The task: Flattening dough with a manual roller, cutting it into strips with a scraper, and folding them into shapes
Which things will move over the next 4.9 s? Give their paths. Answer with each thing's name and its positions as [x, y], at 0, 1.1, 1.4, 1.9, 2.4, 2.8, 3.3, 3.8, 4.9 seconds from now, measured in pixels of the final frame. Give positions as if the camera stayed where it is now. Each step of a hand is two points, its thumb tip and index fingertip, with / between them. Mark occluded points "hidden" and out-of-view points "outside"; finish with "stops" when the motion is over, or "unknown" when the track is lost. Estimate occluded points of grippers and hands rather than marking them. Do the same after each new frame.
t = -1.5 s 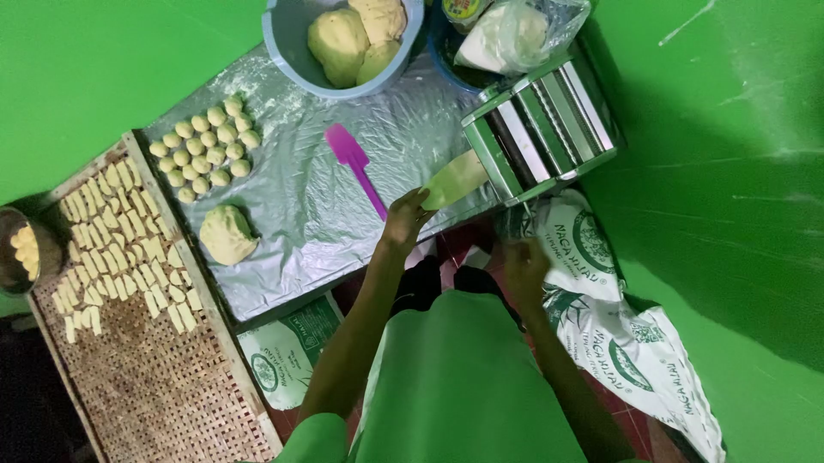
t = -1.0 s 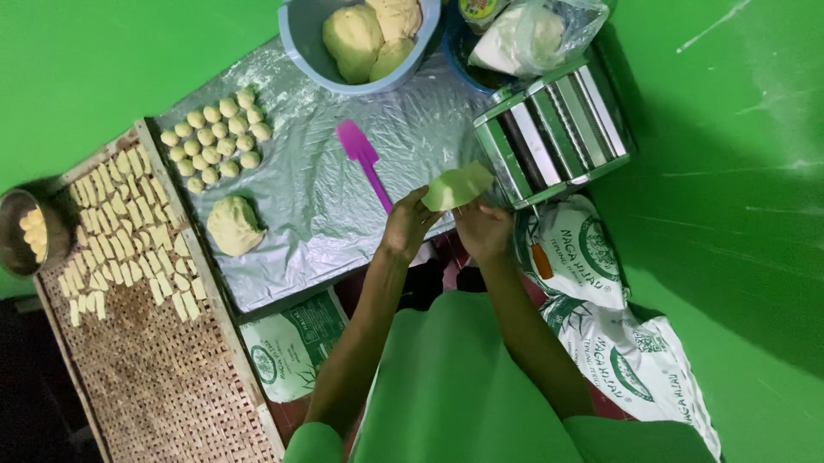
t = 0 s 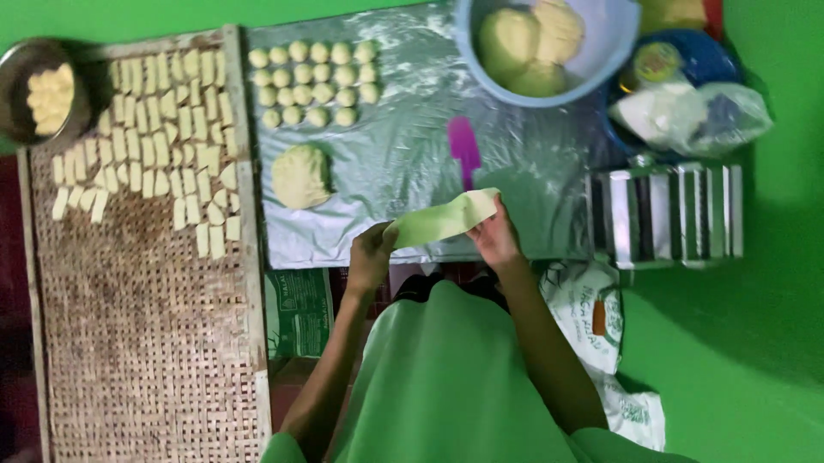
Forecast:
flattened dough sheet: [444, 220] [410, 178] [411, 182] [416, 173] stops
magenta plastic spatula: [465, 157] [465, 157] [465, 157] [481, 148] [463, 136] [457, 136] [451, 132] [447, 130] [464, 138]
left hand: [395, 229]/[398, 226] [370, 229]/[373, 226] [371, 236]/[373, 233] [439, 205]/[440, 194] [447, 192]/[448, 180] [446, 156]/[436, 129] [453, 158]/[442, 133] [453, 160]/[441, 131] [465, 162]/[443, 133]
right hand: [497, 195]/[478, 200] [418, 122]/[427, 126] [444, 115]/[446, 115] [480, 165]/[490, 142] [476, 150]/[476, 148] [477, 149]/[473, 143] [467, 145]/[473, 143] [463, 144]/[469, 141] [483, 153]/[486, 148]

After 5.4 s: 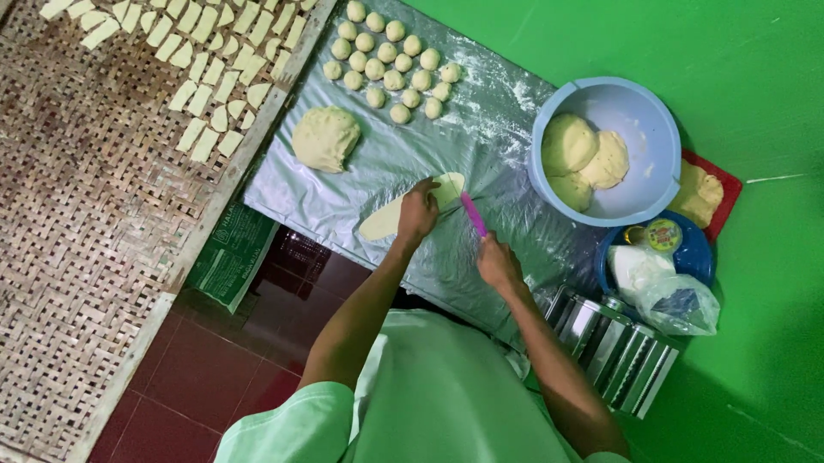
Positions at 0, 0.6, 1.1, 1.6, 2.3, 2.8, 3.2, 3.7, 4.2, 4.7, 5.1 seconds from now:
magenta plastic spatula: [479, 224] [460, 205] [453, 204] [450, 202] [447, 202] [450, 207] [452, 211] [459, 220] [467, 234] [438, 216] [431, 214]
left hand: [429, 199]/[440, 187] [437, 208]/[440, 187] [438, 212]/[439, 188] [435, 213]/[436, 188] [435, 209]/[433, 187] [410, 196]/[415, 183] [427, 223]/[425, 193] [427, 224]/[426, 194] [427, 225]/[422, 192] [427, 230]/[424, 196] [433, 232]/[423, 197]
right hand: [482, 242]/[484, 246] [465, 217]/[465, 224] [461, 219]/[460, 223] [455, 218]/[457, 222] [452, 222]/[457, 216] [454, 227]/[457, 227] [455, 237]/[461, 231] [464, 246]/[466, 242] [471, 252]/[472, 257] [442, 232]/[441, 234] [434, 234]/[436, 236]

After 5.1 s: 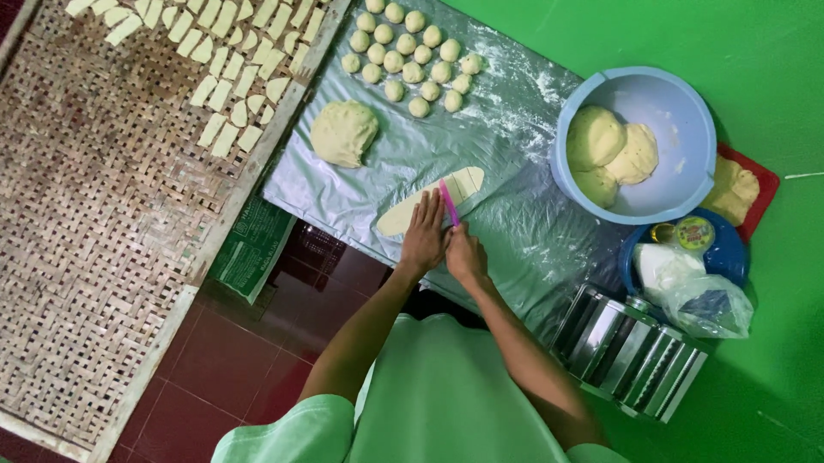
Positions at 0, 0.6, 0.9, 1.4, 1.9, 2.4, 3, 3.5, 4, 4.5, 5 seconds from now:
magenta plastic spatula: [452, 212] [452, 211] [451, 205] [450, 206] [453, 207] [451, 206] [458, 226] [465, 239] [441, 216] stops
left hand: [454, 231]/[445, 195] [455, 232]/[445, 195] [448, 235]/[446, 195] [427, 220]/[439, 199] [433, 224]/[438, 205] [433, 228]/[439, 205] [435, 232]/[442, 209] [422, 216]/[432, 199] [423, 220]/[433, 205] [430, 226]/[434, 204] [413, 213]/[423, 197]
right hand: [455, 233]/[457, 235] [453, 229]/[456, 231] [449, 230]/[456, 224] [451, 227]/[456, 224] [450, 231]/[457, 224] [450, 233]/[459, 222] [454, 257]/[466, 243] [468, 254]/[468, 258] [444, 235]/[445, 237] [441, 230]/[447, 225] [441, 248]/[451, 231]

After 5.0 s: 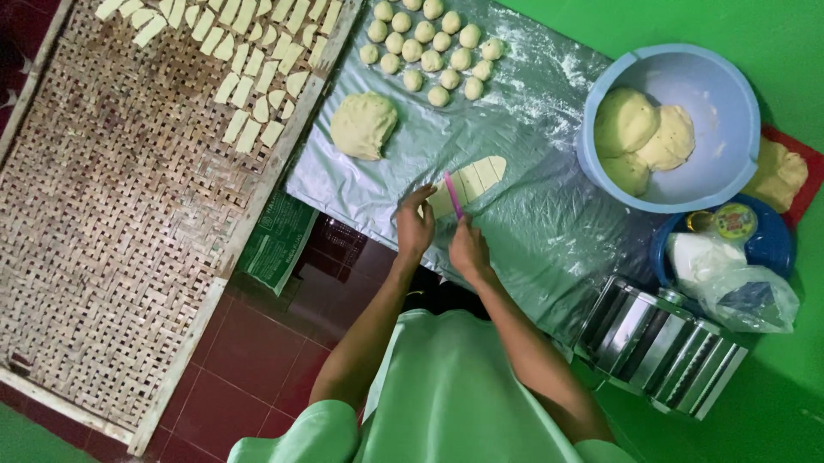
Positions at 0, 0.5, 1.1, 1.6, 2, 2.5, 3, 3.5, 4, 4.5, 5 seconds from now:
magenta plastic spatula: [456, 206] [457, 217] [463, 237] [438, 217] [437, 210] [438, 211] [439, 212] [438, 205] [443, 228] [444, 238] [428, 224]
left hand: [425, 206]/[436, 190] [432, 223]/[435, 201] [420, 218]/[429, 202] [424, 223]/[427, 202] [427, 226]/[425, 199] [407, 217]/[416, 200] [402, 223]/[402, 196] [402, 225]/[400, 198] [398, 229]/[398, 201] [398, 229]/[404, 205] [405, 230]/[413, 208]
right hand: [455, 241]/[465, 224] [460, 249]/[466, 236] [464, 258]/[468, 257] [442, 231]/[444, 236] [437, 231]/[446, 227] [434, 239]/[445, 229] [434, 241]/[445, 231] [433, 234]/[442, 223] [443, 252]/[450, 247] [444, 259]/[451, 256] [428, 240]/[433, 244]

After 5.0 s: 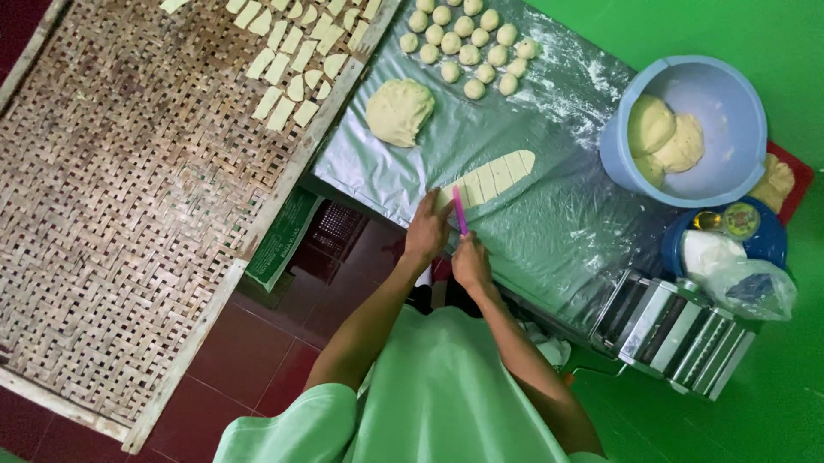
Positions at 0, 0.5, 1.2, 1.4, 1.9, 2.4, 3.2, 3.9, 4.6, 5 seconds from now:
magenta plastic spatula: [462, 220] [461, 204] [459, 207] [464, 225] [466, 232] [451, 223] [448, 213] [478, 258] [509, 251] [522, 247]
left hand: [444, 222]/[453, 202] [453, 231]/[458, 205] [433, 222]/[435, 202] [432, 220]/[435, 201] [432, 224]/[439, 201] [436, 229]/[443, 207] [429, 215]/[431, 205] [434, 210]/[432, 210] [434, 205]/[433, 205] [439, 205]/[435, 205]
right hand: [463, 235]/[465, 240] [459, 227]/[463, 226] [454, 239]/[463, 229] [465, 247]/[469, 245] [468, 247]/[466, 254] [457, 233]/[457, 243] [446, 237]/[453, 230] [478, 273]/[477, 282] [506, 265]/[503, 275] [518, 261]/[514, 271]

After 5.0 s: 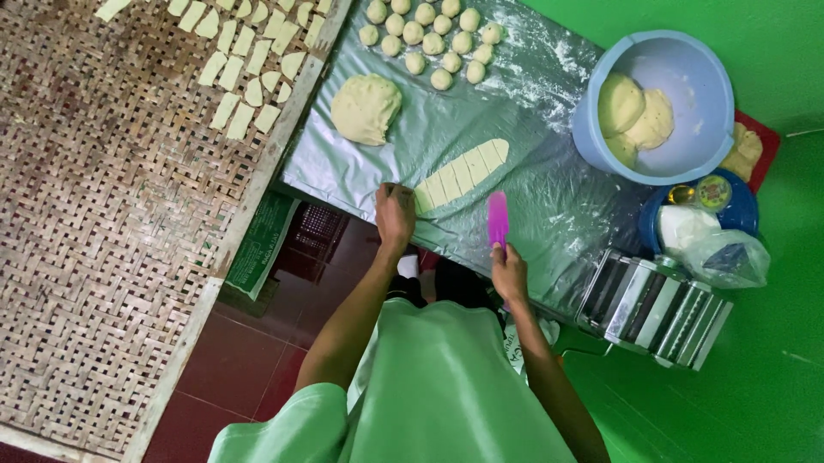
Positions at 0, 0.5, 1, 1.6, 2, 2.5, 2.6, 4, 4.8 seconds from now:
magenta plastic spatula: [498, 231] [529, 213] [546, 207] stops
rounded dough end piece: [501, 148] [501, 148] [501, 148] [512, 139] [511, 142] [525, 132] [523, 135] [211, 116] [177, 103]
small dough end piece: [412, 201] [419, 204] [435, 199] [445, 204] [448, 200] [472, 187] [470, 190] [203, 121] [165, 99]
left hand: [413, 195]/[409, 195] [419, 200]/[415, 199] [431, 190]/[427, 184] [439, 196]/[432, 191] [442, 193]/[437, 186] [471, 180]/[469, 167] [468, 182]/[468, 169] [203, 126]/[207, 128] [164, 95]/[166, 87]
right hand: [496, 245]/[493, 255] [518, 223]/[524, 225] [536, 185]/[541, 186] [512, 136]/[514, 131] [514, 143]/[515, 138] [530, 135]/[528, 130] [530, 135]/[528, 130] [216, 115]/[212, 105] [197, 88]/[199, 89]

